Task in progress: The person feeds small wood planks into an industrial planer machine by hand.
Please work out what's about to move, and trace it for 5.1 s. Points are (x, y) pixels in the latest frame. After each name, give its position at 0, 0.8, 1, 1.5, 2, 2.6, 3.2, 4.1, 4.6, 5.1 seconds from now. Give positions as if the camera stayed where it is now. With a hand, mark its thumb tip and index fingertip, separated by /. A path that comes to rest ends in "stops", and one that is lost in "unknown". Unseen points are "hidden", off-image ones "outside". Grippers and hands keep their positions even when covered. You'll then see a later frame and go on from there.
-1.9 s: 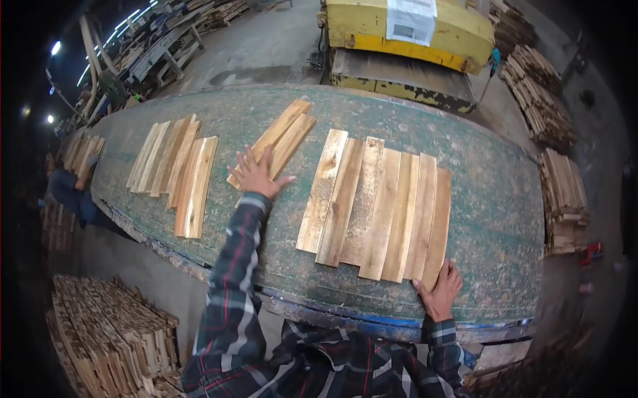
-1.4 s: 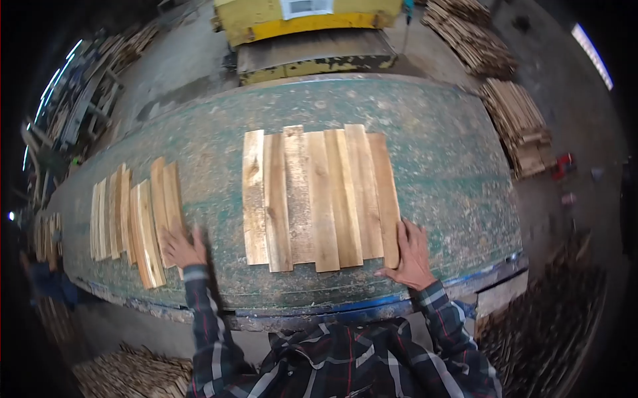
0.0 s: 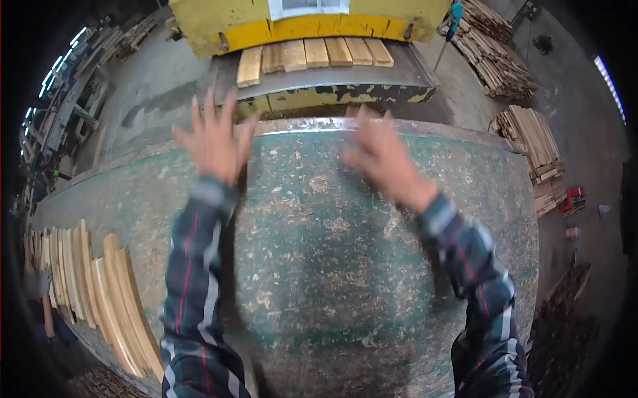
pair of wood planks: (132, 308) (132, 308) (132, 308) (169, 312) (379, 317) (384, 290) (386, 285) (363, 50) (363, 50) hidden
row of wood planks: (98, 294) (105, 301) (118, 290) (141, 307) (288, 303) (299, 295) (300, 285) (305, 52) stops
row of wood planks: (66, 269) (66, 269) (66, 269) (66, 269) (66, 269) (66, 269) (66, 269) (66, 269) (119, 274) (160, 262)
dark brown wood plank: hidden hidden hidden (70, 295) (70, 295) (70, 295) (70, 295) (70, 295) (148, 315) (197, 303)
left hand: (254, 128)/(235, 101) (78, 312)/(67, 312) (84, 293)/(77, 294) (115, 315)/(104, 307) (276, 345)/(234, 329) (346, 383)/(330, 360) (317, 384)/(284, 345) (288, 373)/(288, 366) (138, 383)/(120, 371) (96, 300)/(88, 295)
right hand: (344, 160)/(347, 135) outside/(259, 397) (189, 392)/(180, 368) (176, 388)/(172, 359) outside/(392, 367) (368, 392)/(395, 363) (345, 382)/(370, 349) (439, 280)/(438, 273) outside outside/(167, 374)

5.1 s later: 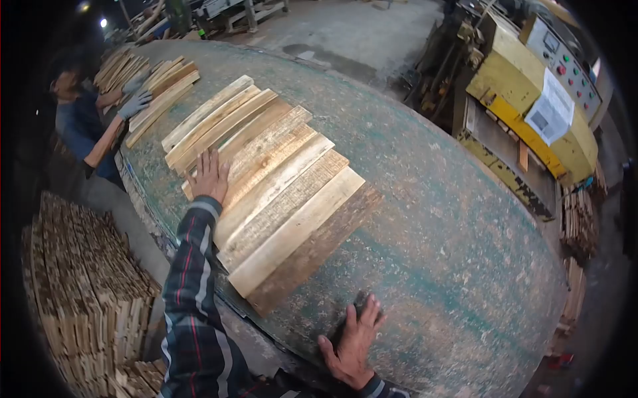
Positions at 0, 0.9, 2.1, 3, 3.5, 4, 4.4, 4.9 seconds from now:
row of wood planks: (274, 184) (427, 274) (434, 277) (476, 311) (503, 241) (523, 154) stops
dark brown wood plank: (317, 247) (523, 284) (521, 345) (524, 342) (545, 261) (562, 193) (562, 193) hidden
light wood plank: hidden hidden hidden hidden hidden (360, 190) (360, 190) (323, 175)
left hand: (229, 165)/(213, 151) (433, 305)/(411, 285) (437, 307)/(414, 285) (441, 370)/(453, 335) (493, 285)/(499, 249) (467, 291)/(470, 279) (407, 383)/(414, 365) (282, 222)/(269, 191)
right hand: (319, 337)/(348, 304) (505, 317)/(517, 301) (503, 363)/(517, 349) (460, 382)/(485, 360) (505, 297)/(519, 277) (512, 325)/(513, 321) (474, 379)/(476, 381) (407, 355)/(415, 344)

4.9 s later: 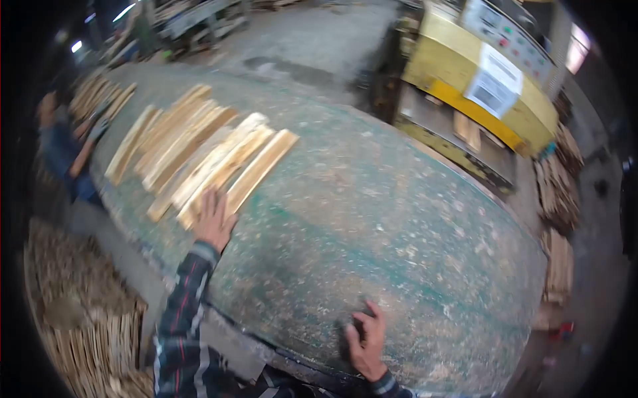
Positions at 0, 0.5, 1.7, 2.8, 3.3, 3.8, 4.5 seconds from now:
light wood plank: (259, 171) (460, 270) (438, 266) (466, 297) (493, 308) (496, 293) (520, 164)
row of wood planks: (199, 154) (199, 154) (199, 154) (414, 272) (454, 288) (450, 271) (494, 145)
left hand: (231, 214)/(218, 190) (369, 291)/(360, 263) (327, 295)/(315, 269) (360, 262)/(335, 238) (414, 342)/(424, 301) (388, 329)/(393, 281) (456, 141)/(444, 123)
right hand: (350, 326)/(356, 315) (410, 295)/(438, 281) (438, 307)/(457, 282) (450, 313)/(463, 302) (434, 348)/(470, 319) (424, 337)/(452, 311) (491, 183)/(496, 172)

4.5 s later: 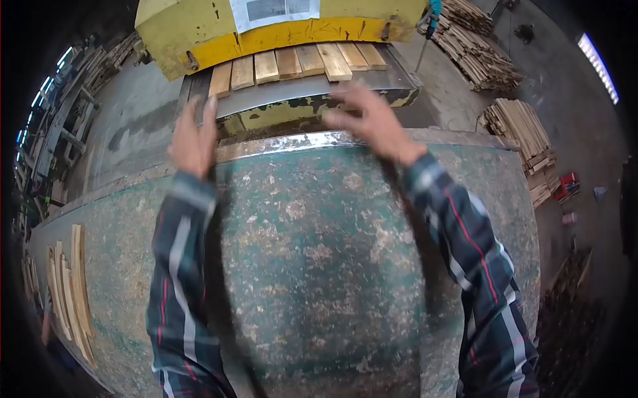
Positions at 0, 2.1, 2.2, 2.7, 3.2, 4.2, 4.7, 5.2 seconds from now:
row of wood planks: (70, 294) (102, 309) (113, 329) outside outside (386, 339) (305, 75) (334, 89)
left hand: (223, 117)/(200, 107) (82, 292)/(75, 295) (95, 303)/(84, 303) outside outside (320, 393)/(265, 366) (237, 116)/(205, 105) outside
right hand: (329, 131)/(336, 99) (209, 391)/(231, 372) (208, 396)/(224, 369) outside/(374, 395) outside (396, 390)/(430, 347) (362, 97)/(378, 74) (444, 366)/(449, 374)

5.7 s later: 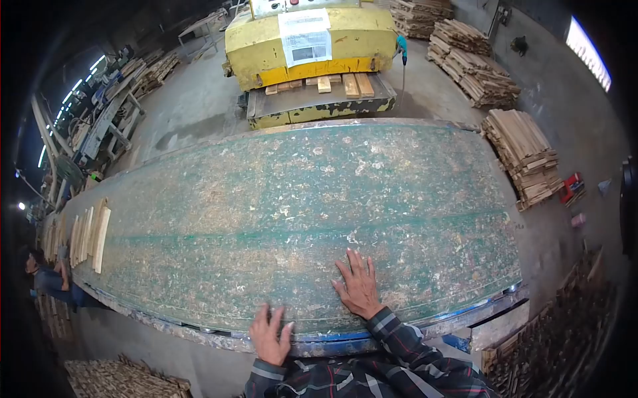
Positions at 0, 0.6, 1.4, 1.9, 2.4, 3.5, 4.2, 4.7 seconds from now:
pair of wood planks: hidden (128, 249) (211, 246) (254, 256) stops
narrow brown wood plank: hidden (115, 232) (115, 232) (166, 234) (193, 247) (368, 120) (364, 161) (352, 163)
left hand: (290, 327)/(281, 309) (224, 310)/(215, 291) (207, 261)/(187, 245) (186, 252)/(170, 240) (203, 280)/(189, 265) (366, 153)/(359, 140) (333, 218)/(328, 204) (243, 374)/(248, 372)
right hand: (335, 283)/(338, 262) (347, 278)/(360, 265) (338, 382)/(331, 387) (345, 384)/(339, 388) (355, 386)/(349, 391) (441, 262)/(453, 254) (445, 257)/(454, 255) (350, 197)/(365, 178)

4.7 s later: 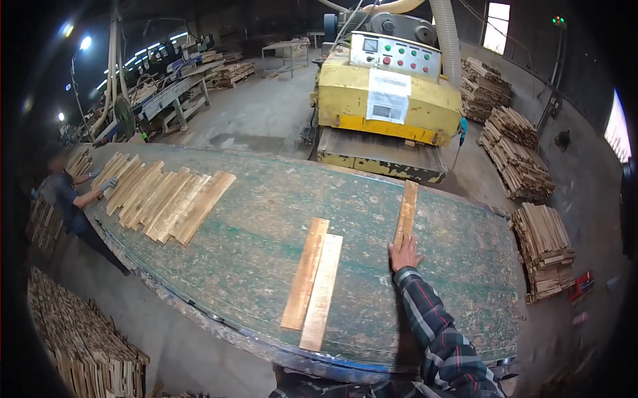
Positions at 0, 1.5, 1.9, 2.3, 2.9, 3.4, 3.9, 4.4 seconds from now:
pair of wood planks: (313, 283) (313, 283) (313, 283) (313, 283) (314, 272) (309, 267) (357, 288) (372, 279)
narrow brown wood plank: (406, 216) (384, 237) (385, 237) (349, 252) (324, 250) (317, 242) (381, 271) (398, 270)
row of wood planks: (191, 206) (191, 206) (191, 206) (191, 206) (190, 207) (234, 225) (310, 253) (324, 251)
left hand: (224, 372)/(229, 373) (219, 373)/(224, 371) (217, 373)/(221, 371) (153, 292)/(151, 288) (174, 209)/(162, 208) (216, 232)/(198, 225) (291, 282)/(272, 252) (294, 304)/(292, 264)
right hand: (392, 245)/(408, 234) (379, 276)/(394, 264) (378, 276)/(393, 263) (354, 298)/(369, 285) (326, 304)/(351, 301) (306, 296)/(338, 290) (332, 344)/(364, 315) (337, 338)/(370, 308)

